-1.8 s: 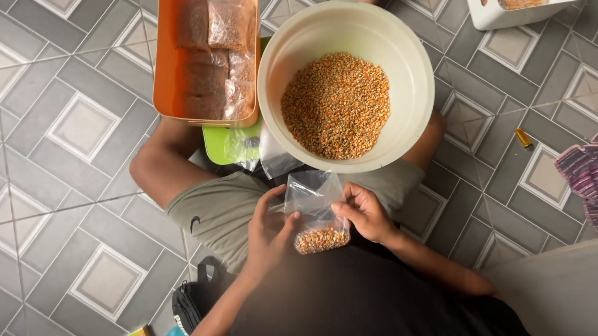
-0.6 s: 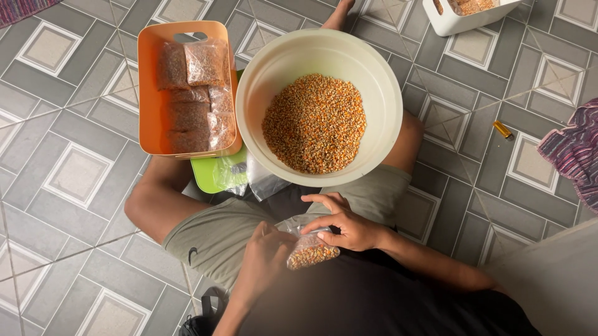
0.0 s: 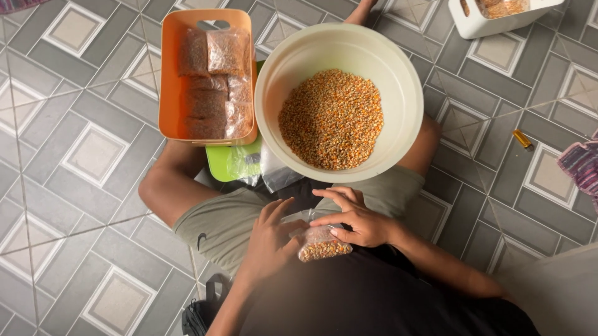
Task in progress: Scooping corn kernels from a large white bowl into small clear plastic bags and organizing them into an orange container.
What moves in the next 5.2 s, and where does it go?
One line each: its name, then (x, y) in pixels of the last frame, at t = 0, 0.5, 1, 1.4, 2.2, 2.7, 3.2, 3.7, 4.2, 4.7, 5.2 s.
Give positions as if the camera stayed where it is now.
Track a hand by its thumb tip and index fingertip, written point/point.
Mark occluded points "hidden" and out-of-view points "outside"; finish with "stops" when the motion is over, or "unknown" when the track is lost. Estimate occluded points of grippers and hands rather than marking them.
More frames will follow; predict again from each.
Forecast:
small clear bag of corn kernels: (322, 243) (322, 239) (316, 225) (306, 213) (309, 204) (304, 208) (308, 206) (307, 207) (308, 225) (328, 245) (320, 230)
left hand: (302, 236)/(311, 228) (303, 259)/(310, 232) (312, 243)/(307, 229) (305, 225)/(302, 219) (318, 236)/(301, 184) (312, 239)/(298, 191) (312, 234)/(306, 197) (310, 233)/(305, 190) (285, 238)/(308, 219) (327, 276)/(317, 229) (326, 256)/(301, 220)
right hand: (333, 231)/(313, 227) (333, 228)/(319, 228) (331, 204)/(316, 214) (319, 239)/(309, 194) (312, 225)/(322, 200) (315, 239)/(309, 187) (314, 232)/(309, 216) (312, 234)/(304, 206) (316, 228)/(305, 204) (321, 217)/(308, 222) (334, 261)/(291, 194)

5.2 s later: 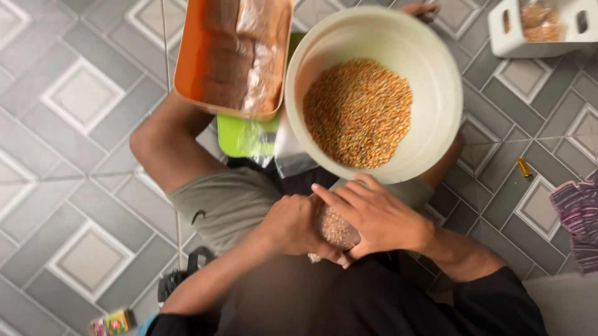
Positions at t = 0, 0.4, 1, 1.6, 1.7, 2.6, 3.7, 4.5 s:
small clear bag of corn kernels: (336, 229) (337, 225) (398, 162) (387, 232) (374, 226) (355, 210) (228, 65) (233, 34)
left hand: (342, 257)/(316, 214) (346, 250)/(308, 215) (283, 214)/(284, 207) (313, 230)/(321, 219) (316, 220)/(328, 202) (357, 227)/(350, 157) (218, 90)/(166, 52) (227, 73)/(158, 1)
right hand: (344, 261)/(313, 186) (334, 245)/(326, 191) (384, 195)/(387, 141) (373, 207)/(367, 195) (372, 230)/(371, 190) (363, 220)/(356, 168) (242, 54)/(214, 46) (266, 41)/(232, 40)

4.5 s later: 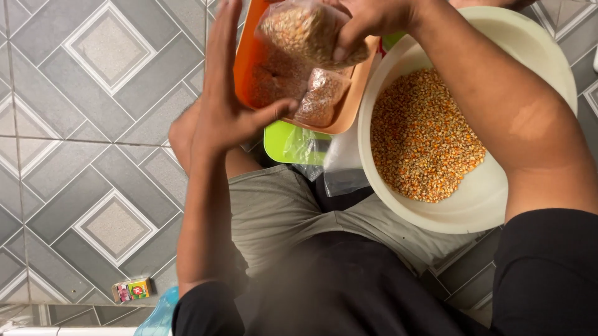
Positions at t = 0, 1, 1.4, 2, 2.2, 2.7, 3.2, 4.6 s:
small clear bag of corn kernels: (304, 33) (339, 40) (331, 48) (342, 64) stops
empty clear plastic bag: (305, 150) (305, 150) (305, 150) (305, 150) (305, 150) (310, 158) (339, 198) (355, 238)
left hand: (299, 104)/(234, 8) (325, 16)/(308, 37) (312, 26)/(296, 46) (318, 156)/(301, 154) (306, 177)/(311, 172) (305, 180)/(310, 181) (329, 249)/(328, 253) (381, 290)/(374, 279)
right hand: (347, 58)/(302, 43) (526, 135)/(498, 84) (503, 223)/(485, 179) (498, 295)/(494, 265) (479, 322)/(473, 296) (445, 308)/(436, 283) (392, 291)/(387, 272) (378, 276)/(385, 281)

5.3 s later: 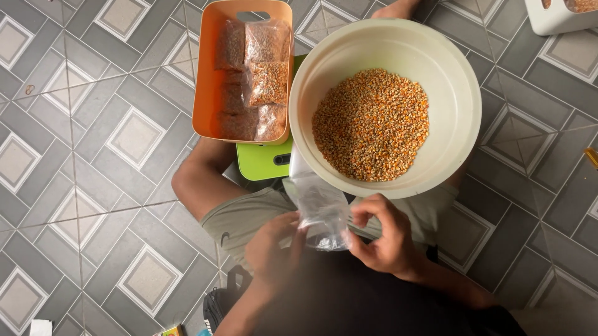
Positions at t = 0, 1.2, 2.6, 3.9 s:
empty clear plastic bag: (322, 213) (333, 220) (326, 205) (351, 185)
left hand: (303, 224)/(299, 224) (322, 222)/(306, 220) (309, 203)/(304, 204) (332, 202)/(321, 179)
right hand: (346, 231)/(353, 218) (354, 206)/(372, 203) (342, 204)/(349, 203) (379, 187)/(388, 187)

